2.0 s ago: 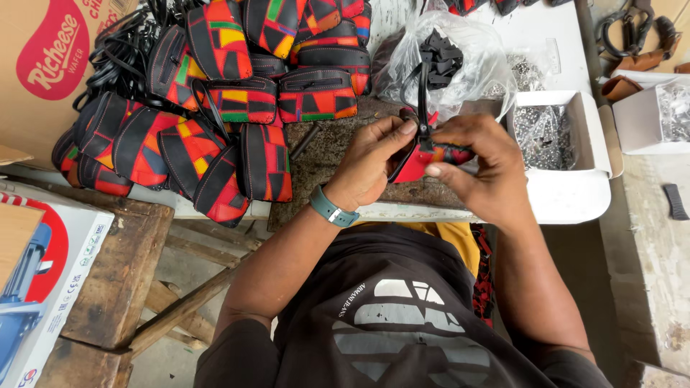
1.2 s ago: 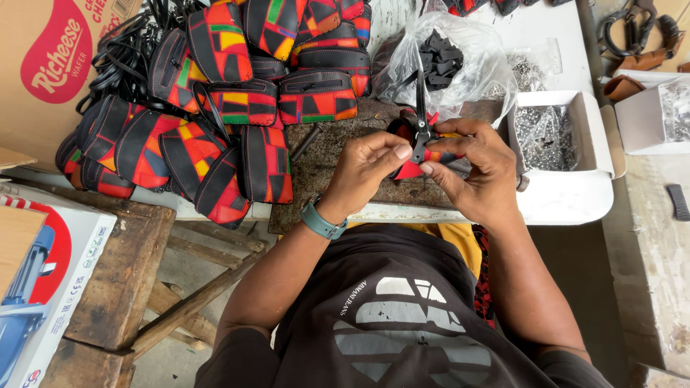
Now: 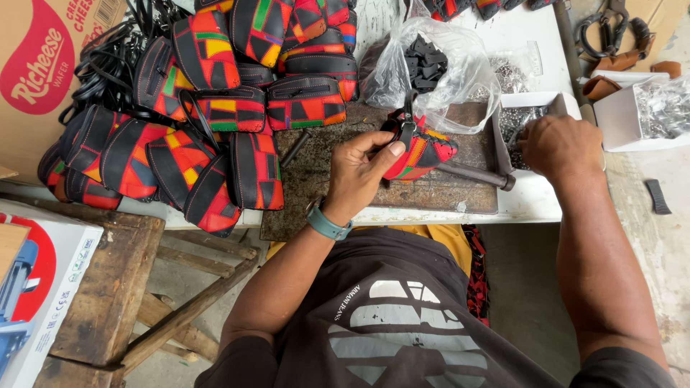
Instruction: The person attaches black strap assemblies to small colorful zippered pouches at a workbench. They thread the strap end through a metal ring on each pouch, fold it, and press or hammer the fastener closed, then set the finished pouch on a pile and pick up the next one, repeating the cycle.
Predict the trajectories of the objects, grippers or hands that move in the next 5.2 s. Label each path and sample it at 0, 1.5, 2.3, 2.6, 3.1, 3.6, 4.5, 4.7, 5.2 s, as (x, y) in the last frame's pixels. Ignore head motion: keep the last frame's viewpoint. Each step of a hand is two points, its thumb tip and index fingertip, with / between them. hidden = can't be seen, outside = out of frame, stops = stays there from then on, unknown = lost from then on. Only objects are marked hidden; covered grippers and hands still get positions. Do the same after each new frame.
red patterned zippered pouch with strap: (417, 153) (415, 131) (422, 164) (407, 175) (348, 251) (304, 289) (307, 252) (301, 250) (307, 247)
metal punch rod: (294, 149) (294, 149) (294, 149) (294, 149) (304, 133) (279, 129) (270, 229) (275, 223) (290, 224)
left hand: (399, 149)/(400, 145) (417, 153)/(414, 145) (401, 154)/(406, 150) (395, 161)/(398, 162) (318, 140)/(301, 135) (283, 121)/(275, 122) (283, 233)/(276, 221) (287, 228)/(280, 217) (298, 232)/(296, 221)
right hand: (524, 135)/(533, 146) (429, 153)/(460, 151) (445, 168)/(459, 117) (431, 189)/(432, 144) (371, 276)/(379, 259) (330, 307)/(324, 290) (325, 253)/(325, 238) (320, 259)/(314, 240) (377, 209)/(391, 191)

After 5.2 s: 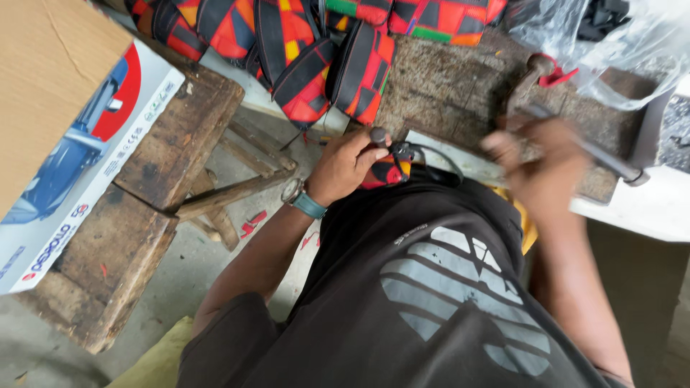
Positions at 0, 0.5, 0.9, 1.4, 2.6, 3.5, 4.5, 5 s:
red patterned zippered pouch with strap: (386, 169) (385, 168) (387, 165) (389, 166) (371, 172) (378, 174) (384, 167) (384, 166)
metal hammer: (566, 131) (626, 47) (626, 19) (565, 84) (544, 112) (544, 112) (602, 57) outside
metal punch rod: (379, 139) (384, 140) (386, 137) (384, 133) (454, 117) (372, 131) (388, 141) (389, 138)
left hand: (383, 151)/(384, 139) (383, 151)/(382, 139) (386, 148)/(385, 132) (385, 145)/(385, 136) (460, 121)/(453, 119) (384, 143)/(380, 134) (388, 153)/(385, 143) (389, 151)/(385, 142)
right hand: (481, 154)/(507, 140) (569, 88)/(592, 93) (599, 48)/(617, 24) (543, 102)/(555, 76) (388, 196)/(390, 176) (382, 195)/(375, 180) (571, 79)/(581, 68) (613, 46)/(617, 58)

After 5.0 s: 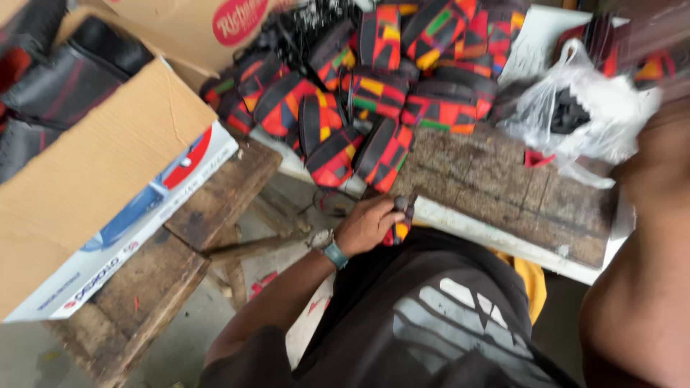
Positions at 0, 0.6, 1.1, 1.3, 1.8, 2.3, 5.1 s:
red patterned zippered pouch with strap: (397, 228) (399, 237) (400, 229) (433, 235) (543, 192) (563, 175) hidden
metal hammer: (660, 70) (551, 191) (541, 196) stops
metal punch rod: (401, 204) (401, 211) (397, 188) (444, 197) (469, 120) (439, 153) hidden
left hand: (401, 216)/(397, 208) (404, 216)/(403, 205) (403, 197)/(399, 187) (442, 203)/(440, 195) (442, 143)/(442, 130) (419, 160)/(418, 154) (307, 42)/(302, 28)
right hand: (573, 141)/(578, 150) (538, 200)/(536, 175) (391, 255)/(412, 200) (413, 255)/(435, 208) (546, 224)/(604, 181) (604, 198)/(647, 174) (393, 100)/(392, 76)

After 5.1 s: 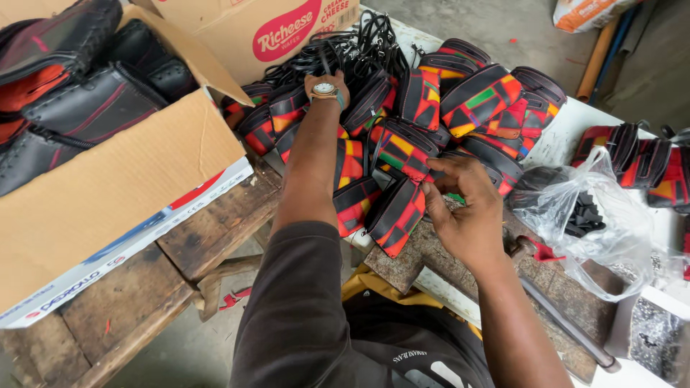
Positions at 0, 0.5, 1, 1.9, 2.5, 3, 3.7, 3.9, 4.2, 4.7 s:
small bunch of black straps: (323, 56) hidden hidden (566, 249) (624, 272) stops
black loop strap with metal ring: hidden hidden hidden (496, 242) (512, 202) (483, 215) (476, 219) (472, 218) (481, 223) (473, 229)
small black leather tab: hidden hidden hidden hidden hidden hidden (655, 217) (606, 247) (543, 252) (536, 261)
right hand: (428, 186)/(434, 165) (430, 176)/(433, 156) (567, 223)/(584, 214) (677, 346)/(683, 344) (665, 338)/(672, 339) (596, 228)/(592, 218) (641, 223)/(657, 216) (603, 256)/(626, 252) (546, 267)/(549, 262) (525, 269)/(536, 269)

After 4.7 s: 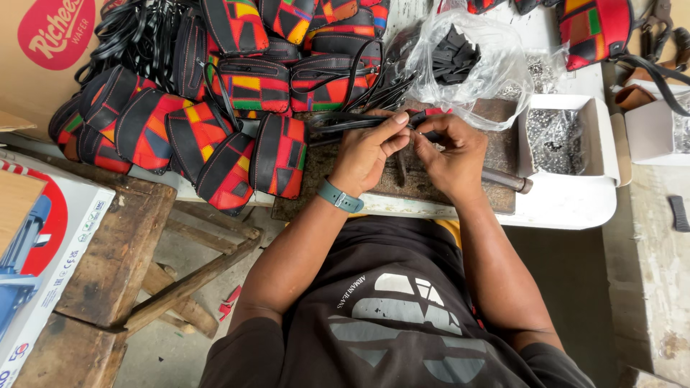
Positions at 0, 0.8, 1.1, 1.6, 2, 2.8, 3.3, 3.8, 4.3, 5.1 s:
black loop strap with metal ring: (354, 123) (368, 123) (369, 126) (361, 142) (357, 138) (369, 182) (403, 187) (397, 189) (395, 189) (374, 170)
small black leather tab: (420, 121) (449, 143) (436, 146) (451, 163) (447, 155) (459, 158) (461, 151) (448, 157) (444, 155) (436, 159)
left hand: (398, 118)/(397, 118) (406, 147)/(402, 134) (415, 143)/(417, 135) (421, 166)/(425, 146) (417, 148)/(417, 137) (401, 142)/(415, 154) (412, 156)/(416, 142) (418, 165)/(422, 148) (415, 162)/(421, 145) (416, 144)/(422, 145)
right hand: (415, 134)/(424, 128) (449, 148)/(458, 131) (437, 153)/(442, 143) (434, 165)/(444, 152) (429, 157)/(441, 145) (447, 167)/(456, 157) (446, 155)/(456, 145) (434, 165)/(447, 152) (434, 164)/(442, 148) (439, 146)/(434, 138)

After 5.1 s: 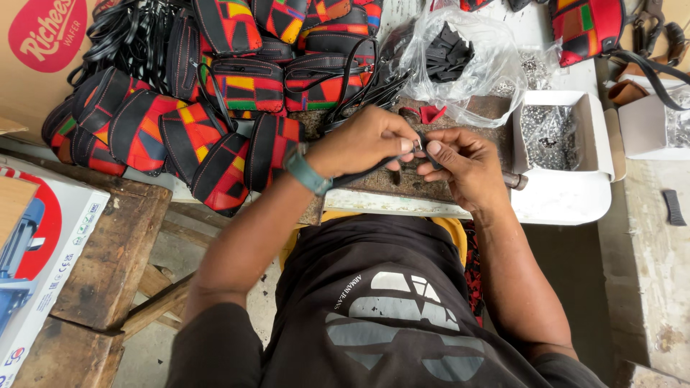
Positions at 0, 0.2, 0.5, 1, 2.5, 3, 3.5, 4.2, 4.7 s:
black loop strap with metal ring: (369, 169) (360, 140) (412, 113) (403, 181) (433, 182) (394, 187) (402, 178) (396, 182) (406, 195)
small black leather tab: (431, 157) (424, 154) (435, 136) (443, 152) (485, 159) (436, 155) (427, 152) (426, 144) (431, 155)
left hand: (411, 142)/(417, 143) (404, 127)/(404, 132) (417, 116)/(416, 117) (422, 153)/(430, 136) (434, 194)/(427, 187) (417, 167)/(411, 175) (408, 158)/(399, 146) (416, 153)/(420, 140) (415, 161)/(422, 146)
right hand: (434, 144)/(429, 136) (435, 144)/(426, 141) (445, 142)/(444, 136) (440, 163)/(450, 152) (492, 168)/(501, 150) (447, 154)/(442, 135) (415, 155)/(416, 148) (428, 154)/(437, 147) (432, 169)/(444, 161)

